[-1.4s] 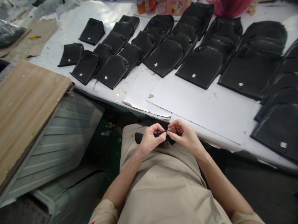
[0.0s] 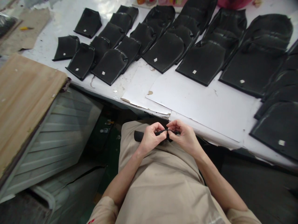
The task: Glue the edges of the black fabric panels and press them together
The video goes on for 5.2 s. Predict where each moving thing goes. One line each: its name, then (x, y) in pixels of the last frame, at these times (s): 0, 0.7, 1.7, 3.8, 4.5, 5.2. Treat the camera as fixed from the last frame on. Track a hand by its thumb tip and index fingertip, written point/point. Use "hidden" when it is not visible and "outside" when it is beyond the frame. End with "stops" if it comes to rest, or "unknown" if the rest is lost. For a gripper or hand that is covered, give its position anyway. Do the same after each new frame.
left hand: (167, 131)/(164, 133) (166, 132)/(163, 134) (166, 131)/(165, 132) (146, 120)/(145, 126) (144, 117)/(143, 123) (145, 118)/(144, 124)
right hand: (169, 132)/(167, 127) (170, 132)/(169, 129) (169, 130)/(170, 131) (166, 127)/(168, 123) (164, 128)/(164, 125) (163, 127)/(165, 132)

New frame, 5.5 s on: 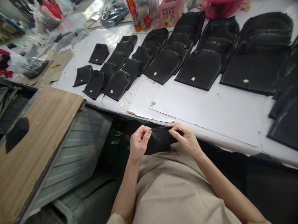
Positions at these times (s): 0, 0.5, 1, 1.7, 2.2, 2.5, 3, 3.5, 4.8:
left hand: (150, 130)/(151, 135) (150, 129)/(150, 135) (153, 130)/(153, 135) (154, 131)/(154, 132) (160, 136)/(155, 137) (160, 137)/(159, 136) (161, 136)/(160, 133) (162, 136)/(160, 132) (151, 128)/(149, 132)
right hand: (169, 130)/(171, 135) (171, 129)/(173, 134) (170, 132)/(171, 134) (169, 131)/(172, 133) (167, 134)/(169, 137) (167, 134)/(169, 136) (164, 135)/(165, 135) (164, 135)/(165, 135) (171, 130)/(172, 131)

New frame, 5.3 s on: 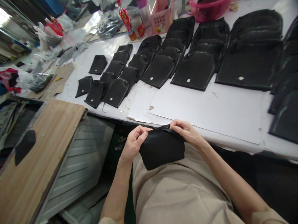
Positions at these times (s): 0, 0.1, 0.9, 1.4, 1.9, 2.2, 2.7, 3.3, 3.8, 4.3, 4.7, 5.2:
black leather panel with fabric lining: (161, 147) (161, 148) (155, 147) (159, 147) (160, 146) (159, 146) (162, 145) (162, 145) (160, 152) (161, 152) (164, 151) (166, 151)
left hand: (147, 132)/(146, 137) (147, 133)/(146, 137) (146, 134)/(143, 139) (146, 135)/(144, 140) (147, 135)/(146, 139) (148, 136)/(146, 140) (147, 137)/(146, 141) (163, 140)/(161, 143) (160, 135)/(159, 143) (163, 137)/(161, 141) (165, 138)/(162, 142) (167, 138)/(165, 142)
right hand: (171, 126)/(172, 131) (171, 123)/(170, 131) (170, 145)/(169, 126) (172, 131)/(171, 133) (173, 129)/(176, 132) (173, 128)/(176, 132) (174, 128)/(178, 133) (164, 138)/(171, 140) (166, 140)/(164, 143) (167, 141)/(166, 143) (168, 136)/(169, 135) (168, 138)/(169, 133)

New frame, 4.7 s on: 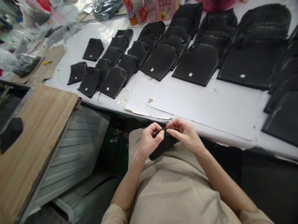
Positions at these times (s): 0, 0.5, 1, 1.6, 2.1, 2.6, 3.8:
left hand: (164, 130)/(161, 135) (166, 131)/(163, 135) (166, 132)/(164, 135) (166, 129)/(164, 134) (166, 127)/(164, 134) (172, 135)/(167, 135) (146, 127)/(144, 137)
right hand: (167, 129)/(168, 128) (167, 131)/(168, 126) (168, 131)/(170, 127) (170, 133)/(171, 133) (173, 132)/(171, 129) (172, 132)/(173, 133) (165, 137)/(169, 136)

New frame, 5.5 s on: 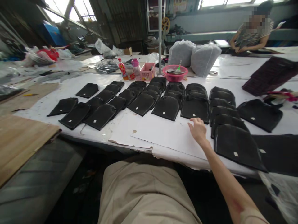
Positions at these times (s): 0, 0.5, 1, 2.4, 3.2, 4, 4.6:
black leather panel with white sticker: (195, 110) (195, 110) (173, 139) (142, 168) (148, 170) (147, 169) (153, 165)

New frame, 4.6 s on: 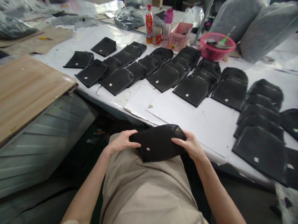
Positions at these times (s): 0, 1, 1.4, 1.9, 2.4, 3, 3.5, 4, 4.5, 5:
black leather panel with white sticker: (158, 142) (154, 142) (151, 140) (154, 142) (154, 142) (152, 143) (154, 146) (154, 148) (157, 149) (159, 149)
matte black fabric lining piece: hidden (158, 148) (153, 145) (155, 145) (155, 144) (154, 148) (154, 151) (155, 154) (159, 153) (160, 153)
left hand: (139, 145)/(139, 135) (140, 130)/(142, 130) (137, 131)/(138, 134) (133, 132)/(137, 135) (130, 134)/(135, 138) (156, 137)/(155, 136) (156, 132)/(153, 142) (159, 138)/(156, 142) stops
right hand: (171, 139)/(170, 134) (168, 135)/(164, 131) (169, 138)/(171, 130) (172, 131)/(173, 134) (173, 130)/(175, 135) (163, 138)/(167, 140) (159, 142)/(162, 145) (159, 143)/(162, 147) (162, 139)/(165, 137) (164, 142)/(164, 136)

